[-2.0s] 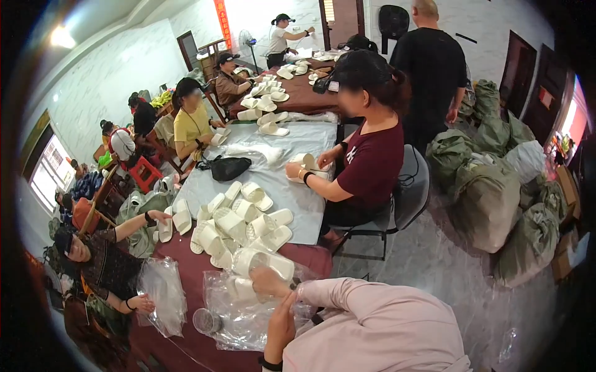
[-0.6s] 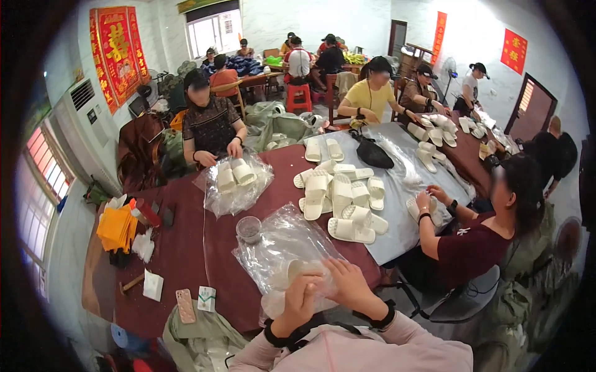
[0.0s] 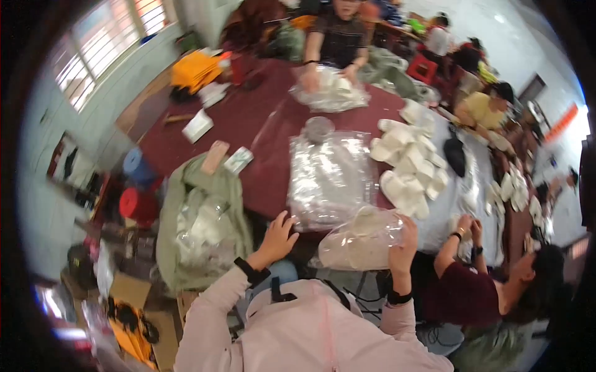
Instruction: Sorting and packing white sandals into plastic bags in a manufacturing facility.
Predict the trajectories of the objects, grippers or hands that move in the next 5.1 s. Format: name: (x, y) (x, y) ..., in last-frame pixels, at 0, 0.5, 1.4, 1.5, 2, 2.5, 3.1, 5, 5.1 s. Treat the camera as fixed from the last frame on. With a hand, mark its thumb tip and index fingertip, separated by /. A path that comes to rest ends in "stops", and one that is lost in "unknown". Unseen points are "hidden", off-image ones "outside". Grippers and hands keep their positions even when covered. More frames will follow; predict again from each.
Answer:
pair of white sandals in clear bag: (361, 242) (276, 245) (210, 238) (202, 247) (191, 237) (172, 226) (188, 232) hidden hidden
pair of white sandals: (402, 193) (402, 193) (402, 193) (402, 193) (402, 193) (402, 193) (402, 193) (385, 211) (370, 196)
green woven sack: (203, 226) (192, 229) (198, 223) (186, 230) (200, 227) (203, 230) (199, 225) hidden hidden
left hand: (296, 236)/(295, 219) (219, 259)/(206, 251) (183, 279)/(178, 278) (174, 281)/(167, 280) (173, 277)/(168, 275) (145, 267)/(149, 268) (127, 237)/(129, 239) (308, 220)/(315, 204) (306, 219)/(313, 203)
right hand: (395, 233)/(394, 218) (305, 220)/(301, 209) (231, 222)/(227, 208) (219, 229)/(216, 215) (201, 222)/(197, 211) (183, 216)/(174, 202) (246, 215)/(249, 207) (376, 201)/(377, 197) (377, 199)/(376, 196)

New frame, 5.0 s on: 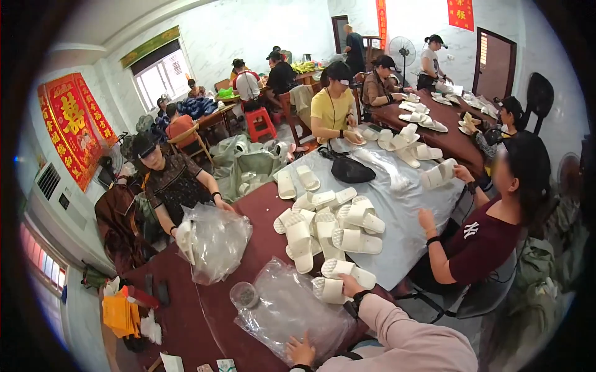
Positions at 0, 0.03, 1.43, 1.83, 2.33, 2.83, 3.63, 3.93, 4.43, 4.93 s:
pair of white sandals: (341, 282) (318, 289) (310, 309) (310, 307) (307, 311) (319, 332) (308, 322) (305, 320) (294, 315) (294, 316)
clear plastic bag: (291, 312) (291, 312) (291, 312) (291, 312) (274, 322) (273, 317) (275, 321) (275, 321) (275, 321) (280, 322)
left hand: (309, 350)/(298, 338) (308, 351)/(296, 338) (305, 353)/(301, 345) (308, 354)/(301, 345) (294, 349)/(292, 340) (291, 337)/(293, 324) (292, 330)/(284, 318) (301, 328)/(294, 316) (309, 336)/(304, 324) (306, 348)/(285, 335)
right hand: (326, 282)/(324, 278) (325, 281)/(322, 279) (311, 308)/(312, 308) (313, 307)/(316, 304) (318, 307)/(314, 307) (328, 324)/(321, 323) (313, 313)/(318, 311) (307, 312)/(313, 310) (307, 319)/(297, 305) (308, 317)/(307, 321)

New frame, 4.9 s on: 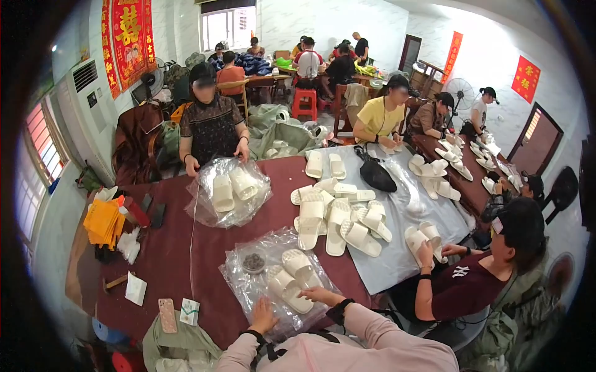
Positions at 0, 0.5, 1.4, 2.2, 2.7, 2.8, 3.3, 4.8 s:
pair of white sandals: (294, 280) (306, 281) (306, 285) (314, 286) (309, 274) (308, 276) (320, 280) (268, 306)
clear plastic bag: (275, 282) (277, 284) (275, 281) (275, 281) (276, 276) (276, 277) (291, 282) (265, 310)
small clear plastic cup: (252, 261) (252, 261) (258, 257) (244, 249) stops
left hand: (281, 319)/(269, 298) (273, 300)/(267, 286) (263, 276)/(260, 256) (265, 271)/(252, 251) (311, 300)/(289, 277) (303, 294)/(286, 277) (286, 276)/(284, 263) (269, 371)/(255, 335)
right hand: (302, 290)/(298, 293) (298, 265)/(295, 265) (310, 280)/(308, 283) (325, 277)/(319, 277) (315, 271)/(305, 272) (314, 271)/(306, 275) (328, 313)/(326, 289) (303, 324)/(292, 311)

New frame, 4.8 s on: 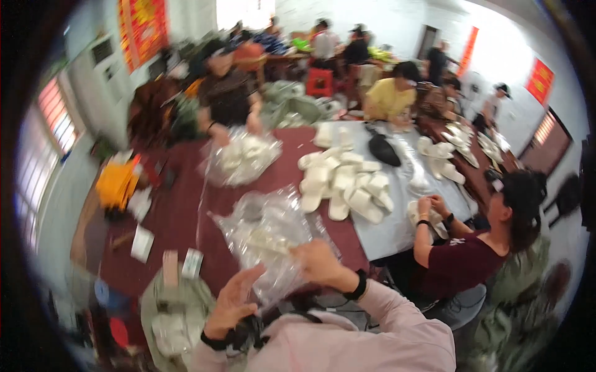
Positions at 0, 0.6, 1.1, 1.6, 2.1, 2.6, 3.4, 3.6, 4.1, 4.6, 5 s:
pair of white sandals: (268, 246) (227, 291) (187, 327) (192, 330) (189, 326) (189, 326) (189, 326) (189, 326) (189, 326) (189, 326) hidden
pair of white sandals: (371, 199) (371, 199) (371, 199) (371, 199) (371, 199) (371, 199) (365, 205) (368, 203) (367, 207) (330, 244) (315, 256)
clear plastic bag: (265, 249) (218, 289) (189, 329) (193, 332) (189, 328) (189, 328) (189, 328) (189, 328) (189, 328) (189, 328) hidden
left hand: (260, 307)/(251, 267) (218, 344)/(203, 337) (184, 347)/(185, 340) (174, 329)/(165, 323) (145, 289)/(132, 280) (275, 277)/(271, 264) (281, 296)/(278, 277) (282, 294)/(278, 277) (286, 292)/(281, 274) (284, 282)/(285, 271) (264, 226)/(259, 207)
right hand: (300, 269)/(291, 253) (238, 292)/(238, 288) (216, 341)/(193, 329) (227, 309)/(221, 301) (286, 257)/(286, 251) (336, 232)/(340, 228) (360, 209)/(378, 212) (367, 209)/(384, 208) (370, 207)/(369, 207) (336, 238)/(332, 242) (306, 252)/(308, 259)

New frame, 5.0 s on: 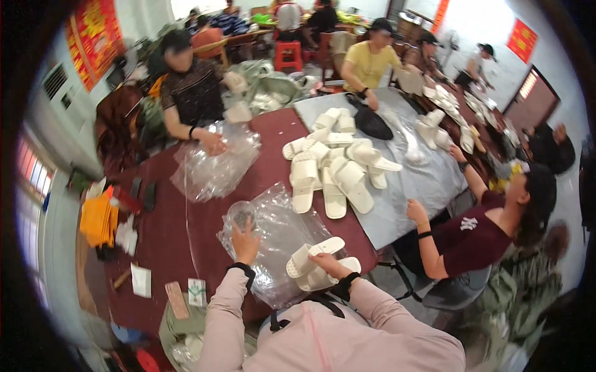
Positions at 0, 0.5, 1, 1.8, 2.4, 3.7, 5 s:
pair of white sandals: (321, 264) (317, 272) (315, 274) (314, 271) (332, 264) (346, 247) (337, 247)
small clear plastic cup: (242, 217) (240, 212) (217, 213) (222, 219) stops
left hand: (260, 237)/(250, 218) (245, 225)/(243, 210) (223, 224)/(220, 211) (229, 232)/(227, 218) (286, 289)/(291, 275) (278, 304)/(278, 299) (240, 313)/(241, 312)
right hand: (310, 256)/(313, 261) (305, 265)/(311, 271) (317, 262)/(317, 268) (318, 259)/(317, 264) (338, 250)/(334, 255) (342, 246)/(337, 240) (338, 244)/(335, 239)

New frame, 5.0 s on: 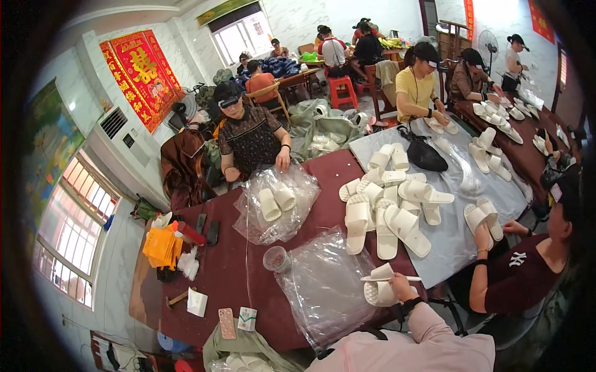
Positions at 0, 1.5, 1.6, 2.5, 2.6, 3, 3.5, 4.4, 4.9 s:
pair of white sandals: (385, 286) (379, 297) (379, 297) (379, 311) (382, 308) (386, 294) (386, 302) (377, 270) (347, 260)
left hand: (284, 340)/(286, 340) (288, 340)/(290, 339) (297, 336)/(298, 333) (350, 301)/(352, 290) (353, 294)/(354, 288) (357, 295)/(357, 292) (346, 306)/(345, 295) (353, 281)/(349, 269) (357, 281)/(355, 269)
right hand: (390, 281)/(388, 277) (382, 300)/(377, 296) (380, 298)/(375, 295) (385, 301)/(386, 301) (384, 294)/(389, 299) (383, 280)/(385, 286) (387, 289)/(391, 294) (383, 270)/(380, 257) (363, 253)/(357, 257)

